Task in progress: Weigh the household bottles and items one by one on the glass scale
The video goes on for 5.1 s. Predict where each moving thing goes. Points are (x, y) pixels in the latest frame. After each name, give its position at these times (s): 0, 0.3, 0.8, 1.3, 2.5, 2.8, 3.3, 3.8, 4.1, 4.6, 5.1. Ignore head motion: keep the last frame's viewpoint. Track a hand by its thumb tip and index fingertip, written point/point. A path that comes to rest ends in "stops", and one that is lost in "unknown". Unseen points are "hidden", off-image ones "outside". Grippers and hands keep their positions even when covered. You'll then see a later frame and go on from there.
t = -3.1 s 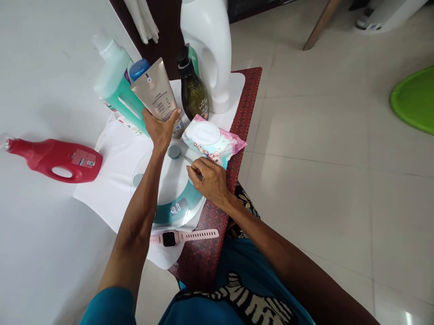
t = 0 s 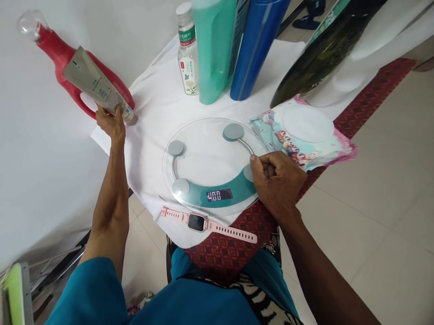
beige squeeze tube: (98, 86) (99, 82) (100, 80) (104, 82) (110, 64) (112, 70) stops
pink and blue wet wipes pack: (304, 134) (304, 134) (304, 134) (304, 134) (304, 134) (304, 134) (314, 134) (394, 135) (238, 166) (230, 177) (227, 177)
left hand: (122, 109)/(111, 108) (124, 104)/(111, 106) (131, 103)/(114, 104) (128, 95)/(116, 112) (148, 93)/(126, 86) (281, 118)/(258, 85) (303, 156)/(316, 95) (330, 174)/outside (229, 186)/(240, 128) (208, 195)/(179, 103) (195, 173)/(229, 152)
right hand: (252, 156)/(259, 170) (253, 156)/(258, 170) (253, 155)/(259, 169) (251, 156)/(257, 170) (257, 153)/(257, 168) (259, 155)/(255, 169) (245, 158)/(238, 161) unknown

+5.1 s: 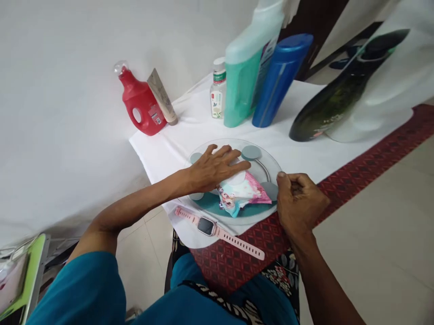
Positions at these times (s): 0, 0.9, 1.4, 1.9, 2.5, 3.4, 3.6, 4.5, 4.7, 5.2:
pink and blue wet wipes pack: (241, 188) (121, 133) (127, 134) (129, 136) (132, 138) stops
large jug of green liquid: (248, 72) (248, 72) (248, 72) (248, 72) (248, 72) (229, 44) (220, 69) (229, 123) (236, 122) (181, 113)
left hand: (212, 180)/(246, 166) (127, 134)/(113, 135) (134, 129)/(116, 125) unknown

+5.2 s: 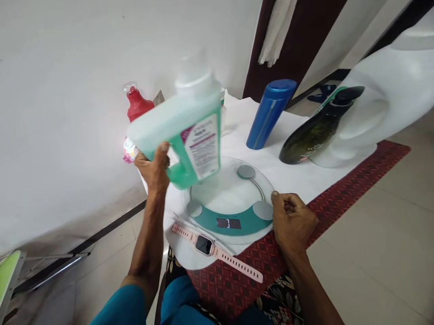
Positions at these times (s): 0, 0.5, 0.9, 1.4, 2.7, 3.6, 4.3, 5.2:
large jug of green liquid: (186, 134) (147, 137) (148, 131) (151, 135) stops
small clear bottle with white cap: (223, 116) (223, 116) (223, 116) (223, 116) (222, 168) (191, 119) (183, 121) (183, 121)
blue shampoo bottle: (269, 114) (269, 114) (269, 114) (269, 114) (269, 114) (269, 114) (269, 114) (261, 121)
left hand: (168, 137)/(159, 158) (138, 130)/(135, 148) (142, 131)/(129, 137) (195, 143)/(195, 150) (199, 152)/(200, 153) (201, 155)/(202, 159) stops
right hand: (273, 189)/(275, 204) (274, 191)/(275, 206) (272, 192)/(276, 210) (202, 136)/(225, 123) (208, 178)/(225, 157) (184, 128)/(194, 118) (183, 133)/(198, 115) (257, 109)/(275, 102)

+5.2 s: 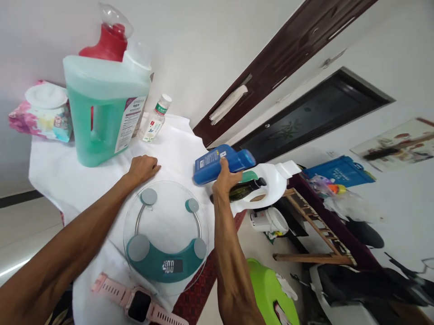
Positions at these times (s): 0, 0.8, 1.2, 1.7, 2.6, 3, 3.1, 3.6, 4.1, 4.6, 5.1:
blue shampoo bottle: (220, 164) (221, 212) (222, 214) (218, 197) (155, 130) stops
dark olive pump bottle: (244, 190) (244, 190) (244, 190) (244, 190) (244, 190) (244, 190) (244, 190) (235, 190) (237, 205) (203, 212) (203, 212)
left hand: (158, 165)/(153, 171) (159, 168)/(155, 170) (173, 173)/(171, 180) (173, 178)/(170, 184) unknown
right hand: (225, 156)/(232, 156) (211, 221)/(226, 203) (229, 243)/(235, 212) (210, 194)/(225, 190) (140, 123)/(165, 126) (187, 160)/(213, 153) (221, 176)/(246, 173) (241, 180)/(251, 183) (245, 198)/(248, 191) (207, 213)/(213, 190) (219, 230)/(226, 207)

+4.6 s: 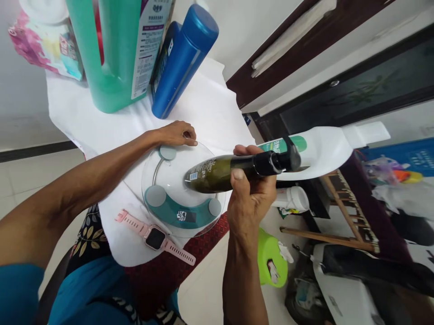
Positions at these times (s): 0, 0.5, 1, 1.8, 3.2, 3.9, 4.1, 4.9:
dark olive pump bottle: (227, 172) (227, 171) (231, 92) (209, 42) stops
large white detergent jug: (319, 152) (319, 152) (319, 152) (319, 152) (391, 194) (280, 165) (275, 166) (270, 148)
right hand: (235, 170)/(245, 147) (246, 191)/(258, 169) (219, 93)/(236, 84) unknown

